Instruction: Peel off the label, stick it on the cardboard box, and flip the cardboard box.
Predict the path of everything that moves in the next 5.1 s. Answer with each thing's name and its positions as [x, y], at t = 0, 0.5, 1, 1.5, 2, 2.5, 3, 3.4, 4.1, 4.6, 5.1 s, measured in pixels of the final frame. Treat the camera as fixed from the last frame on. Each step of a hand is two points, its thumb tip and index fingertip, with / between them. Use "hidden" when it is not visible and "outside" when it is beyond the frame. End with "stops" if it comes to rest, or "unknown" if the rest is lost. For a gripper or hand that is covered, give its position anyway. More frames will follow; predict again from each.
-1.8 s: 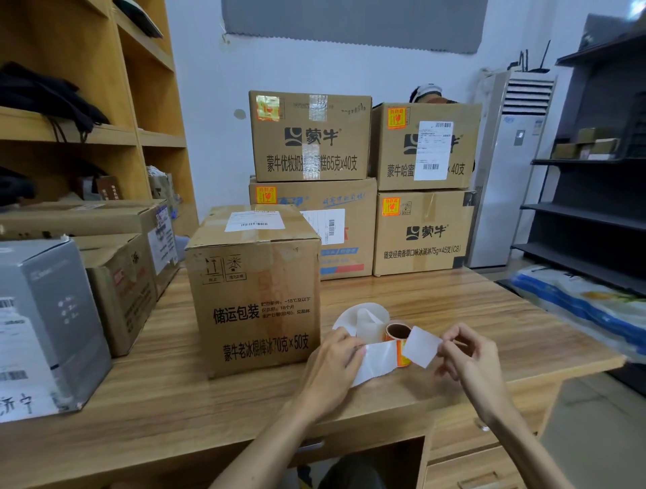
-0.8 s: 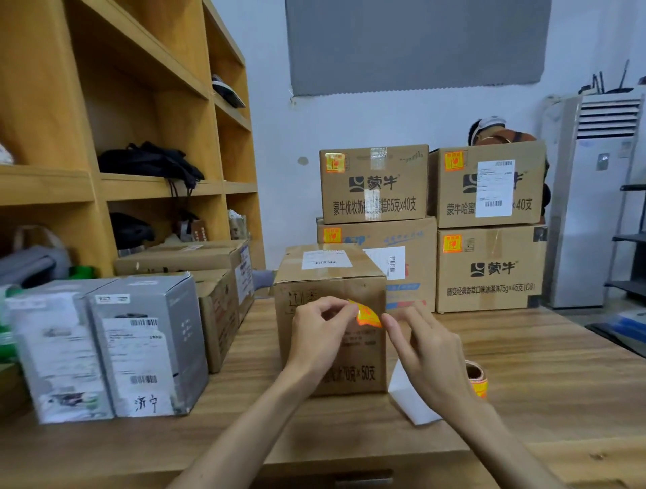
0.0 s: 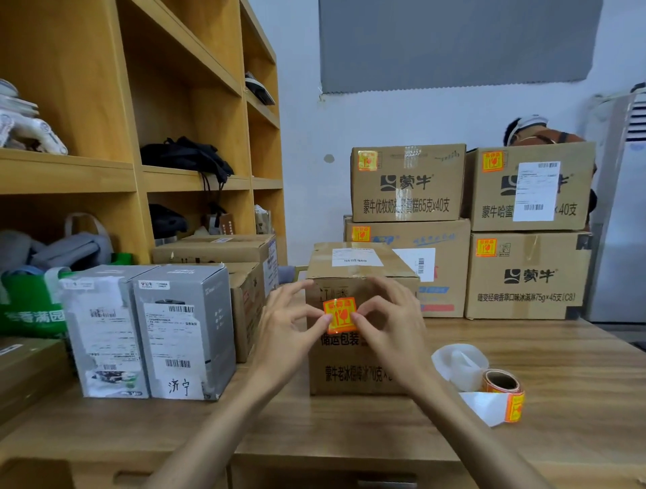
brown Mengniu popsicle carton (70g x 50): [361, 318] [361, 318] [361, 318] [361, 318] [361, 318] [361, 318] [361, 318] [361, 318] [342, 322] [348, 327] [355, 317]
orange fragile label: [340, 315] [330, 303] [331, 299] [332, 297] [332, 298] [332, 298] [331, 298] [332, 297] [301, 296] hidden hidden
left hand: [331, 315]/[330, 319] [321, 302]/[320, 307] [322, 298]/[319, 306] [323, 299]/[309, 307] [327, 289]/[321, 264] [324, 287]/[321, 269] [325, 301]/[321, 269] [328, 309]/[320, 269] [305, 304]/[295, 264] [336, 323]/[305, 266] [307, 303]/[300, 261]
right hand: [352, 316]/[359, 320] [341, 304]/[348, 306] [344, 301]/[350, 304] [345, 299]/[358, 301] [337, 287]/[351, 271] [339, 286]/[353, 271] [339, 304]/[353, 275] [339, 308]/[354, 275] [362, 310]/[369, 279] [361, 285]/[363, 268] [414, 264]/[423, 253]

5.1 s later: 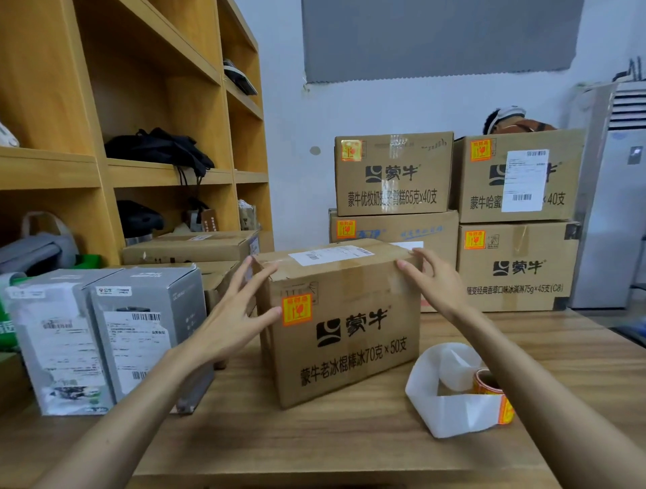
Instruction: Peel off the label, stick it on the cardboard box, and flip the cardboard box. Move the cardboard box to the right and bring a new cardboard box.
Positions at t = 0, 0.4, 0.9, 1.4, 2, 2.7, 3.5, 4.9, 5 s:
brown Mengniu popsicle carton (70g x 50): [338, 321] [356, 315] [443, 310] [531, 301] [553, 296] [527, 292] stops
brown UN3481 cardboard box: [198, 251] [198, 251] [198, 251] [198, 251] [198, 251] [198, 251] [195, 251] [231, 241] [233, 226]
left hand: [286, 306]/[278, 260] [296, 301]/[290, 261] [384, 292]/[385, 255] [481, 282]/[480, 248] [512, 276]/[508, 242] [296, 243]/[296, 231] [143, 243]/[141, 232] [173, 211]/[172, 199] [173, 196]/[170, 182]
right hand: [401, 260]/[410, 248] [416, 266]/[429, 262] [513, 255]/[531, 261] [595, 256]/[608, 250] [621, 242]/[631, 245] [411, 230]/[419, 235] [224, 245]/[236, 236] [262, 209]/[271, 196] [265, 192]/[274, 178]

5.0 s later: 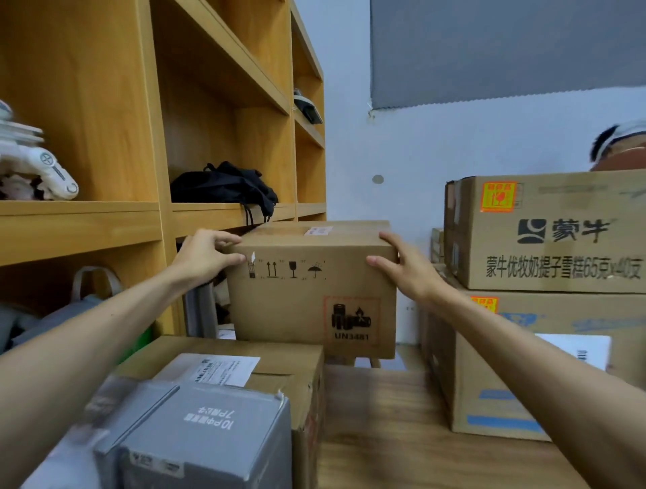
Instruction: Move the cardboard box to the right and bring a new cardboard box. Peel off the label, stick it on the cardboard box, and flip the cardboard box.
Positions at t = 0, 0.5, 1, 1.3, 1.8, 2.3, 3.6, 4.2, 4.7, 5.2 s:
brown UN3481 cardboard box: [313, 290] [378, 256] [485, 279] [620, 415] outside outside outside stops
left hand: [246, 256]/[242, 236] [284, 173]/[269, 137] [357, 92]/[318, 23] [471, 253]/[422, 181] [447, 484]/[414, 417] outside/[412, 437] outside outside outside outside
right hand: [371, 256]/[378, 233] [500, 180]/[501, 157] outside outside outside outside outside outside outside outside

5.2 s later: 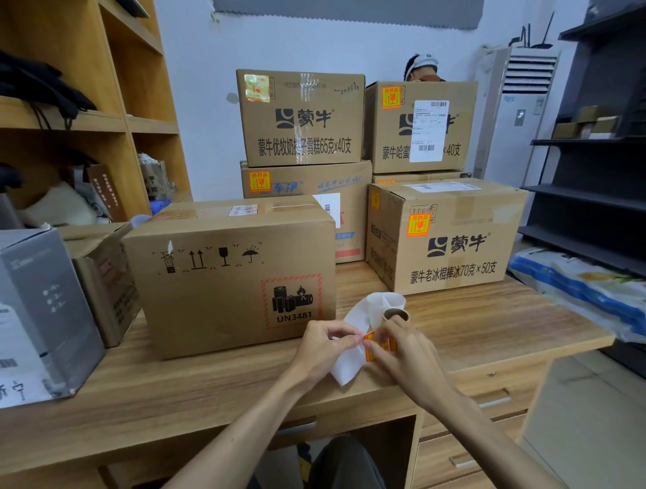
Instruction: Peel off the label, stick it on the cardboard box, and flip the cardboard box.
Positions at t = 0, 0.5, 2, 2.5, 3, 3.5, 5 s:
orange fragile label: [371, 346] [376, 337] hidden [228, 266] [142, 274] [134, 264] [142, 258]
left hand: [359, 336]/[366, 339] [363, 338]/[367, 337] [316, 252]/[317, 270] [219, 257]/[226, 262] [134, 265]/[141, 267] [131, 254]/[135, 260] [139, 239]/[141, 222]
right hand: [363, 341]/[379, 346] [368, 341]/[378, 347] [340, 282]/[349, 290] [263, 271]/[276, 283] [184, 268]/[182, 269] [164, 260]/[171, 266] [167, 240]/[191, 231]

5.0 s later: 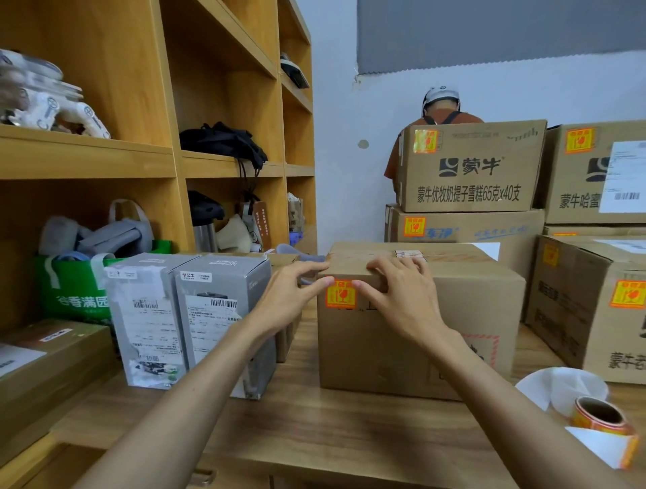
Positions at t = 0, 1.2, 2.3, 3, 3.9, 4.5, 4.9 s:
brown UN3481 cardboard box: [418, 321] [418, 321] [421, 336] [410, 349] [438, 334] stops
roll of orange labels with white backing strip: [599, 425] [599, 425] [599, 425] [599, 425] [599, 425] [607, 428] [626, 435]
orange fragile label: [341, 294] [349, 300] [390, 315] hidden hidden hidden hidden
left hand: [334, 276]/[332, 260] [349, 308]/[331, 274] [324, 287]/[341, 254] [343, 312]/[341, 270] [439, 331]/[445, 297] [628, 451]/[600, 434] [554, 422]/[571, 439]
right hand: [354, 279]/[369, 272] [359, 311]/[378, 274] [367, 321]/[379, 281] [471, 329]/[465, 293] [541, 321]/[543, 302] [634, 441]/[610, 424] [620, 440]/[609, 423]

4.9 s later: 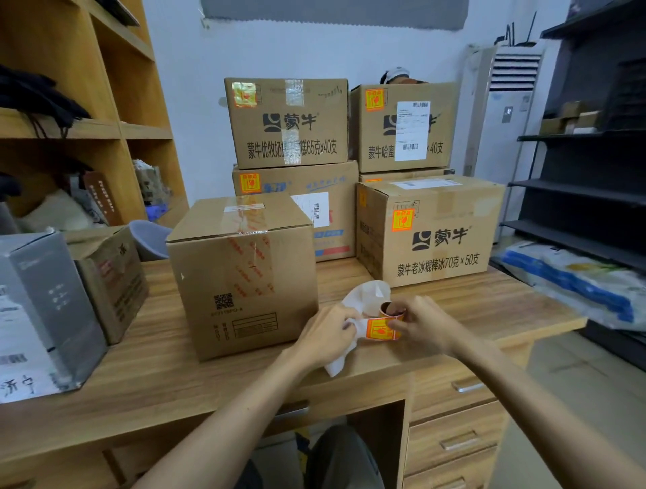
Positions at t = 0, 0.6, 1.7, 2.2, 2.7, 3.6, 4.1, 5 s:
orange fragile label: [380, 329] [384, 334] [374, 337] [401, 337] [417, 299] [253, 241] [192, 264] [194, 259]
left hand: [348, 323]/[360, 332] [369, 324]/[378, 327] [370, 327]/[382, 327] [366, 325]/[373, 325] [367, 309]/[372, 306] [238, 241]/[243, 240] [175, 262]/[178, 265] [184, 257]/[182, 263]
right hand: [388, 323]/[384, 313] [389, 330]/[395, 319] [377, 333]/[388, 339] [415, 341]/[415, 345] [435, 307]/[438, 313] [288, 244]/[293, 256] [208, 262]/[212, 268] [208, 261]/[213, 265]

